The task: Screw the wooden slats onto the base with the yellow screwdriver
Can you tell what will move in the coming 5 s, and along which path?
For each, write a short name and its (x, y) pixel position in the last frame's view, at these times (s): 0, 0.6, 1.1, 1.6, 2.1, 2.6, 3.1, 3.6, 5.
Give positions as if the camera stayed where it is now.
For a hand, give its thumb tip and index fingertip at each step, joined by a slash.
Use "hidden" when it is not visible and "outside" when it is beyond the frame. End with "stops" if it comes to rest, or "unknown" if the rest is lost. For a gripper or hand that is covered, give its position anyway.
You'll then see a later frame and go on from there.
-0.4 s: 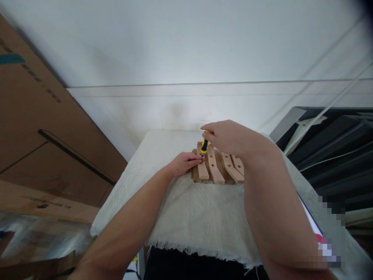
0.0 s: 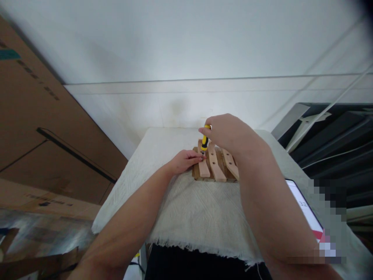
right hand: (201, 129)/(206, 132) (205, 132)/(204, 130) (197, 131)/(203, 134) (201, 133)/(204, 134) (205, 133)/(206, 135) (208, 137)/(205, 138) (205, 135)/(201, 130) (203, 137)/(202, 134) (202, 132)/(211, 134)

